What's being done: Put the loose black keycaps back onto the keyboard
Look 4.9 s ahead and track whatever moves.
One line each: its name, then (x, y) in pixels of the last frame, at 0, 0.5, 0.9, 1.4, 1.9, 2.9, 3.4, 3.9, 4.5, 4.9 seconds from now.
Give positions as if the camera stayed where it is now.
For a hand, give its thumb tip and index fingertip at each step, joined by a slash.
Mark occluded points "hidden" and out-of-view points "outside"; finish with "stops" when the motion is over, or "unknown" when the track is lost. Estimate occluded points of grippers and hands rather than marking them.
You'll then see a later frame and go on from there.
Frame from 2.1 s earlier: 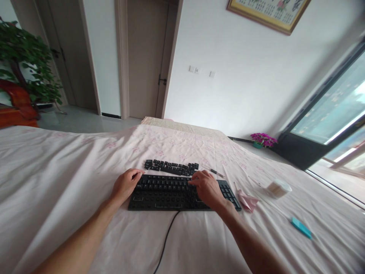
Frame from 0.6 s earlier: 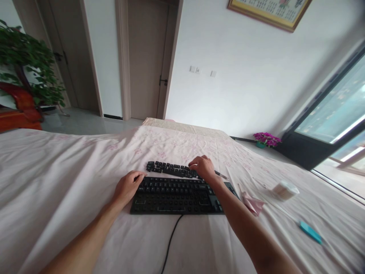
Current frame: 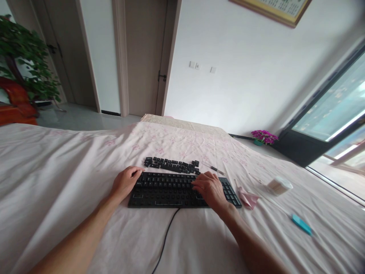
small black keycap: (193, 163) (193, 163) (193, 163) (193, 163) (193, 163) (193, 162) (193, 160) (199, 184) stops
right hand: (194, 186)/(192, 184) (192, 186)/(191, 186) (193, 186)/(192, 186) (199, 190)/(191, 186) (199, 176)/(192, 174) (195, 161)/(194, 161) (194, 161)/(193, 159) (200, 186)/(197, 184) stops

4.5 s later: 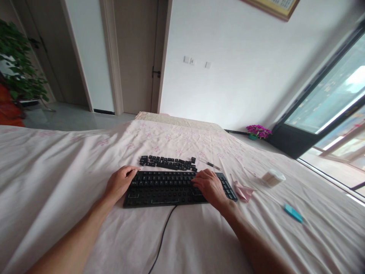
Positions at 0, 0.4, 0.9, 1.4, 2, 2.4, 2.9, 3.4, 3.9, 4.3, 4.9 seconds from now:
black keycap: (193, 160) (193, 160) (193, 160) (193, 160) (193, 160) (193, 160) (193, 159) (200, 173) (199, 180) stops
right hand: (194, 183)/(192, 182) (195, 183)/(192, 181) (195, 183)/(192, 182) (198, 187)/(191, 183) (202, 162)/(199, 159) (194, 161)/(194, 158) (194, 164)/(193, 159) (203, 180)/(199, 172) (201, 189)/(197, 179) (201, 189)/(198, 183) (202, 189)/(200, 190)

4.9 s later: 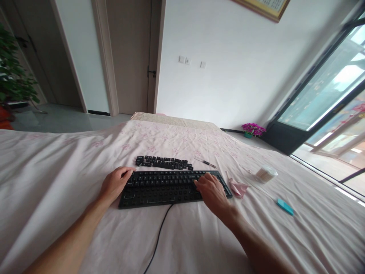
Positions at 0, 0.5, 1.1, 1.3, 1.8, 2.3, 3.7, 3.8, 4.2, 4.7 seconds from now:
left hand: (131, 171)/(135, 171) (132, 171)/(135, 170) (128, 169)/(128, 174) (127, 169)/(127, 172) (126, 171)/(128, 171) (127, 170)/(128, 171) (126, 169)/(127, 172) (125, 169)/(126, 172) (124, 170)/(128, 171) (121, 173)/(128, 170)
right hand: (198, 187)/(196, 188) (203, 191)/(193, 184) (219, 179)/(218, 172) (217, 178)/(214, 171) (197, 189)/(193, 181) (197, 188)/(193, 180) (203, 184)/(199, 177) (203, 184)/(199, 177) (202, 185)/(198, 178) (171, 171)/(165, 169)

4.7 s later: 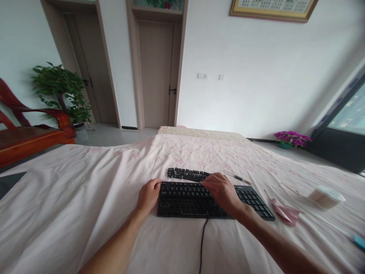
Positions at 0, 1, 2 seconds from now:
right hand: (206, 185)/(199, 183) (173, 168)/(171, 166) (169, 168)/(168, 164)

